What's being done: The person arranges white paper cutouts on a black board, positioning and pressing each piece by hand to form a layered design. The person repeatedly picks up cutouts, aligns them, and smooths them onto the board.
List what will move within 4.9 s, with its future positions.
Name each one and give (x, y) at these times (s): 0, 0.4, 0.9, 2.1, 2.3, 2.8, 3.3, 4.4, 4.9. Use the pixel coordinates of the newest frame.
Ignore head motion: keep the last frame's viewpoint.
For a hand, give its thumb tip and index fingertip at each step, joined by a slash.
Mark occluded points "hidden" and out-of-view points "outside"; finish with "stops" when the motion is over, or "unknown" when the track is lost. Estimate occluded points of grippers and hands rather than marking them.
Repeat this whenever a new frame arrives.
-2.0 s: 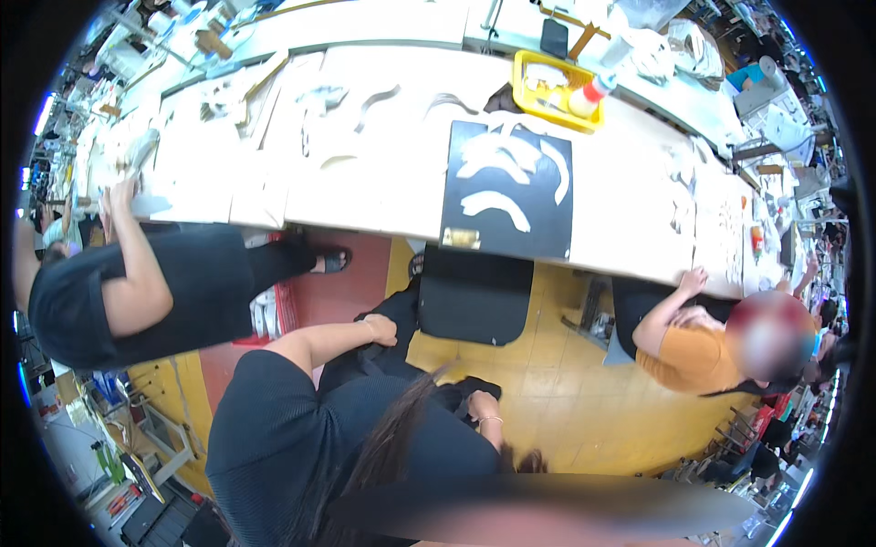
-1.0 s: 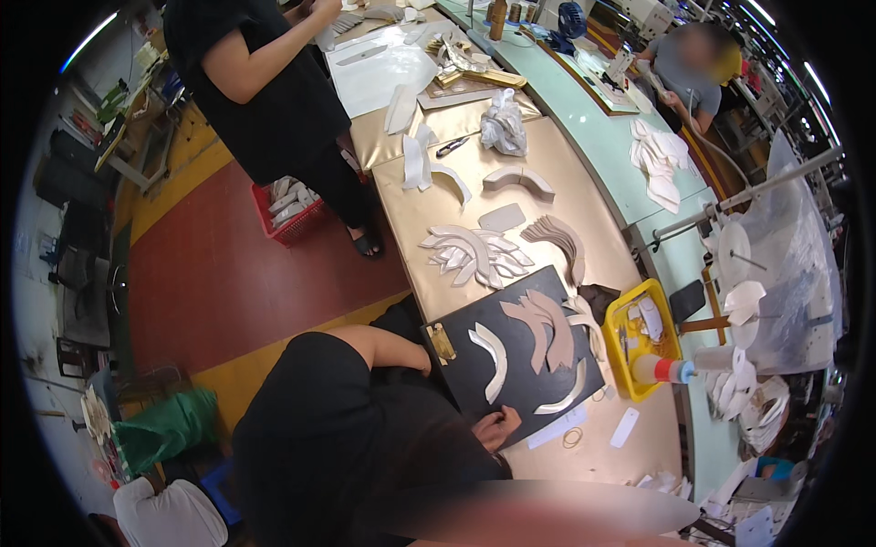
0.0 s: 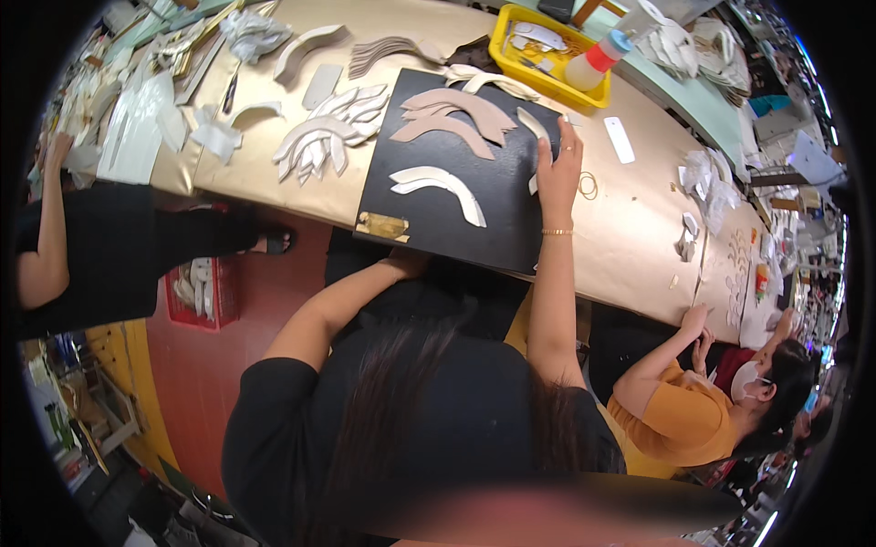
white curved cutout strip: (448, 181) (448, 181) (439, 182) (464, 201) (477, 200) (513, 190) (527, 198) (437, 185) (434, 186)
beige curved cutout: (446, 124) (446, 124) (446, 124) (446, 124) (446, 124) (447, 127) (455, 139) (429, 189) (426, 192)
left hand: (432, 254)/(439, 241) (410, 286)/(412, 273) (424, 229)/(433, 204) (452, 203)/(452, 199) (466, 200)/(462, 192) (416, 147)/(405, 130) (422, 155)/(415, 143) (407, 232)/(405, 198) (408, 233)/(406, 198)
right hand: (541, 141)/(559, 121) (482, 165)/(484, 145) (447, 184)/(450, 176) (505, 181)/(511, 150) (472, 207)/(470, 194) (516, 183)/(506, 179) (536, 184)/(528, 185) (429, 177)/(437, 184) (426, 180)/(436, 187)

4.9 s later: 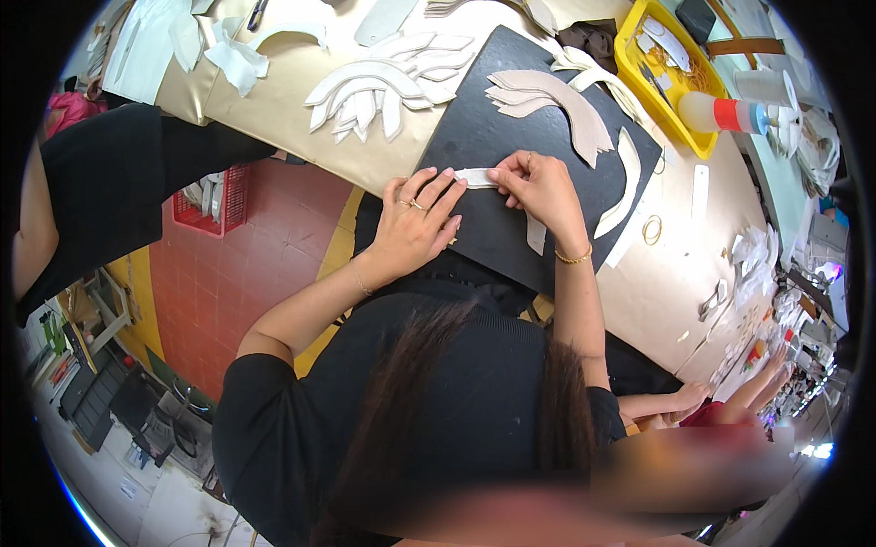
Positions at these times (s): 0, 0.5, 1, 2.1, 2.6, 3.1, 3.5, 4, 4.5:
white curved cutout strip: (498, 182) (504, 182) (506, 183) (519, 183) (515, 178) stops
left hand: (454, 221)/(463, 184) (454, 218)/(469, 183) (473, 215)/(490, 174) (509, 224)/(516, 180) (506, 223)/(512, 178) stops
right hand: (492, 171)/(499, 179) (518, 186)/(523, 188) (526, 190)/(531, 191) (533, 210)/(542, 199) (530, 204)/(539, 192) stops

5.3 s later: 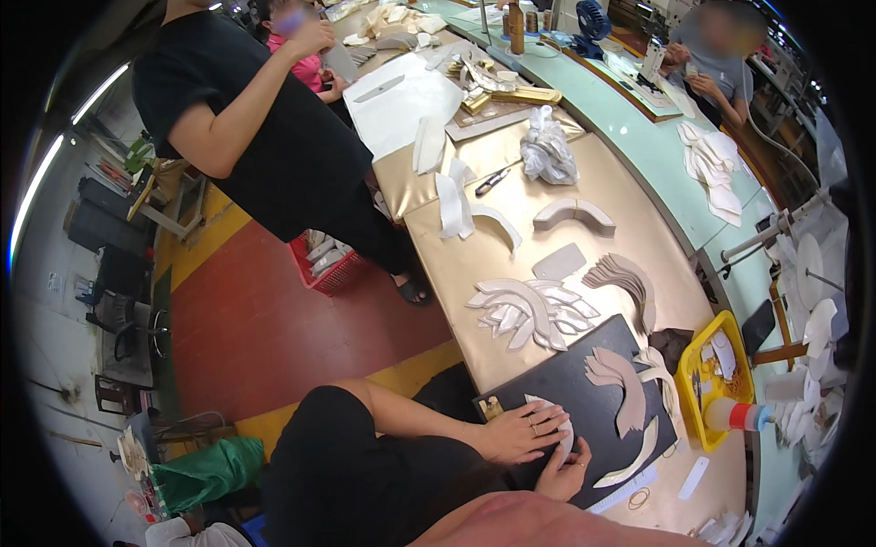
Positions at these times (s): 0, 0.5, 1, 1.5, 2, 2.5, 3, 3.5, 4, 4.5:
left hand: (541, 455)/(567, 430) (537, 453)/(566, 429) (537, 455)/(567, 429) (535, 456)/(560, 431) (549, 451)/(578, 417) (555, 449)/(579, 413) (555, 449)/(583, 417) (556, 448)/(583, 415) (555, 445)/(581, 413) (543, 442)/(574, 428)

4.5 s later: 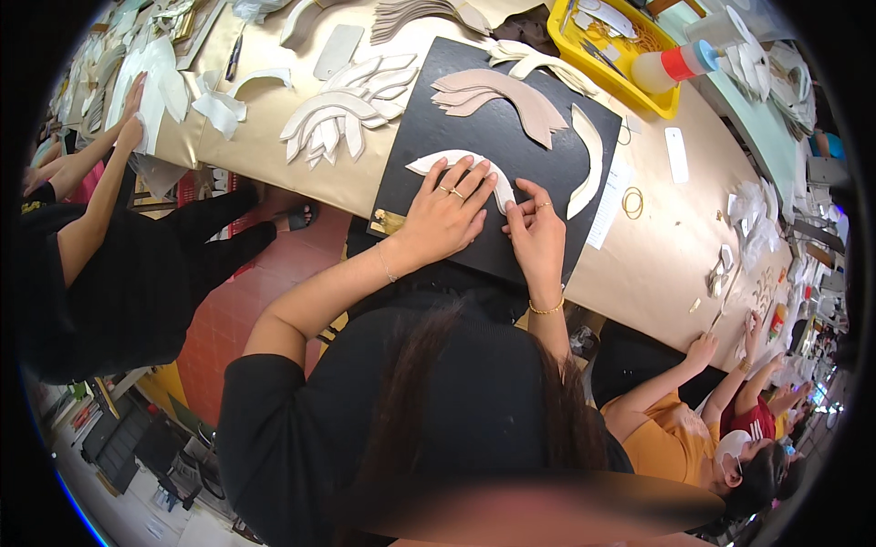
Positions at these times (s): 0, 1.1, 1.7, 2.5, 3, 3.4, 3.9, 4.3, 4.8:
white curved cutout strip: (479, 165) (488, 171) (374, 103) (337, 109) stops
beige curved cutout: hidden (485, 175) (374, 107) hidden hidden hidden hidden hidden hidden
white curved cutout strip: (594, 157) (594, 157) (589, 142) (604, 175) (616, 172) (609, 216) (565, 238) (507, 199) (474, 180)
beige curved cutout: hidden hidden hidden (514, 94) (510, 98) (494, 182) (500, 187) (471, 178) (468, 185)
left hand: (479, 214)/(495, 176) (480, 184)/(489, 143) (354, 111)/(350, 100) (482, 90)/(481, 85) (525, 156)/(521, 145) (476, 187)/(482, 167) (489, 241)/(494, 198) (457, 228)/(455, 184) (451, 229)/(445, 187)
right hand: (508, 205)/(517, 184) (602, 168)/(610, 156) (590, 148)/(596, 139) (613, 158)/(615, 157) (615, 173)/(616, 166) (622, 187)/(620, 177) (573, 201)/(567, 196) (505, 179)/(508, 184) (468, 171)/(476, 176)

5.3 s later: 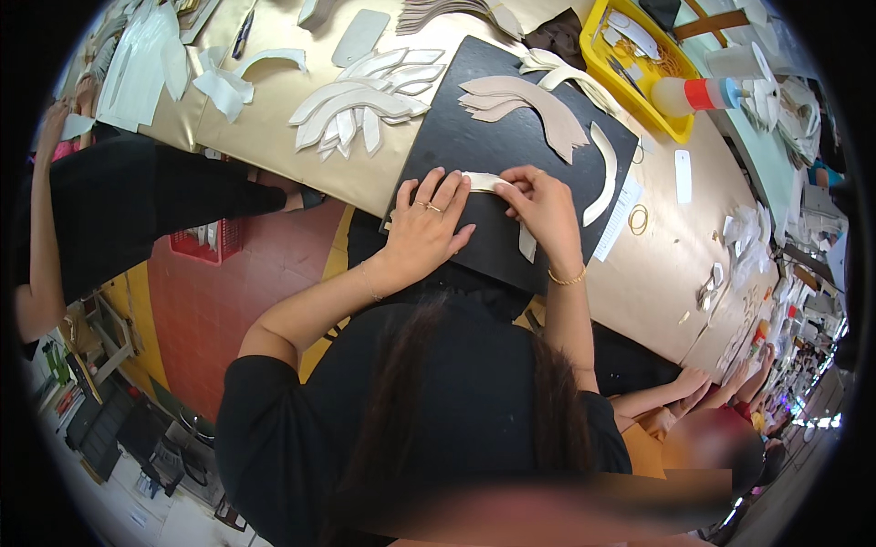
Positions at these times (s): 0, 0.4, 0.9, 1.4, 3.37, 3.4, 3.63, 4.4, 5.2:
white curved cutout strip: (495, 186) (506, 191) (506, 189) (509, 195) (510, 206) (510, 198) (435, 105) (358, 98) (358, 98)
beige curved cutout: (490, 191) (503, 197) hidden hidden (509, 210) (507, 203) (435, 110) hidden hidden
white curved cutout strip: hidden (609, 174) (609, 174) (609, 174) (605, 252) (602, 245) (576, 223) (599, 237) (495, 179)
beige curved cutout: hidden hidden hidden hidden hidden hidden (527, 104) (522, 152) (488, 182)
left hand: (467, 227)/(467, 182) (472, 226)/(484, 185) (495, 237)/(514, 201) (499, 243)/(528, 222) (494, 201)/(495, 186) (493, 196)/(492, 182) (393, 116)/(387, 108) (517, 162)/(523, 145) (452, 214)/(459, 180)
right hand: (500, 185)/(503, 185) (527, 206)/(532, 205) (525, 207)/(535, 204) (526, 241)/(532, 242) (625, 236)/(619, 227) (619, 233)/(615, 224) (582, 218)/(581, 208) (615, 224)/(615, 217) (492, 167)/(496, 176)

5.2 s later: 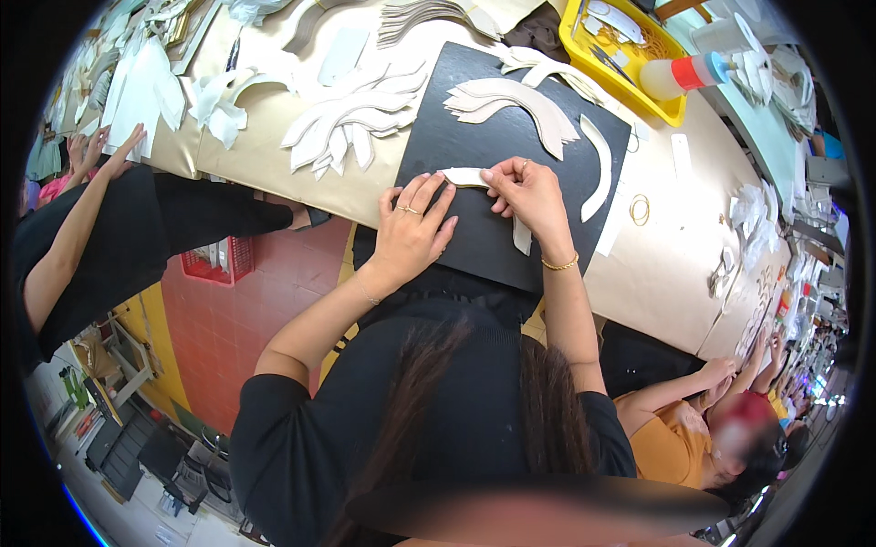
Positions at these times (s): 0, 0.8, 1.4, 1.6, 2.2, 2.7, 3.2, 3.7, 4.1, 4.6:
white curved cutout strip: (490, 182) (497, 186) (497, 187) (499, 186) (502, 192) (502, 189) (506, 179) (504, 180) (492, 176) (608, 181)
beige curved cutout: (483, 186) (493, 191) (495, 193) hidden hidden hidden (504, 186) (501, 186) (491, 185) (504, 185)
left hand: (449, 221)/(452, 187) (450, 223)/(455, 187) (476, 220)/(484, 182) (488, 225)/(503, 187) (494, 237)/(514, 205) (500, 251)/(529, 226) (491, 183)/(496, 154) (480, 187)/(483, 174) (474, 190)/(477, 183) (470, 186)/(472, 169)
right hand: (484, 171)/(490, 180) (505, 194)/(508, 198) (519, 198)/(524, 206) (519, 200)/(526, 204) (524, 228)/(532, 224) (523, 251)/(550, 247) (533, 216)/(546, 210) (520, 208)/(528, 189) (500, 195)/(500, 174) (616, 191)/(604, 188)

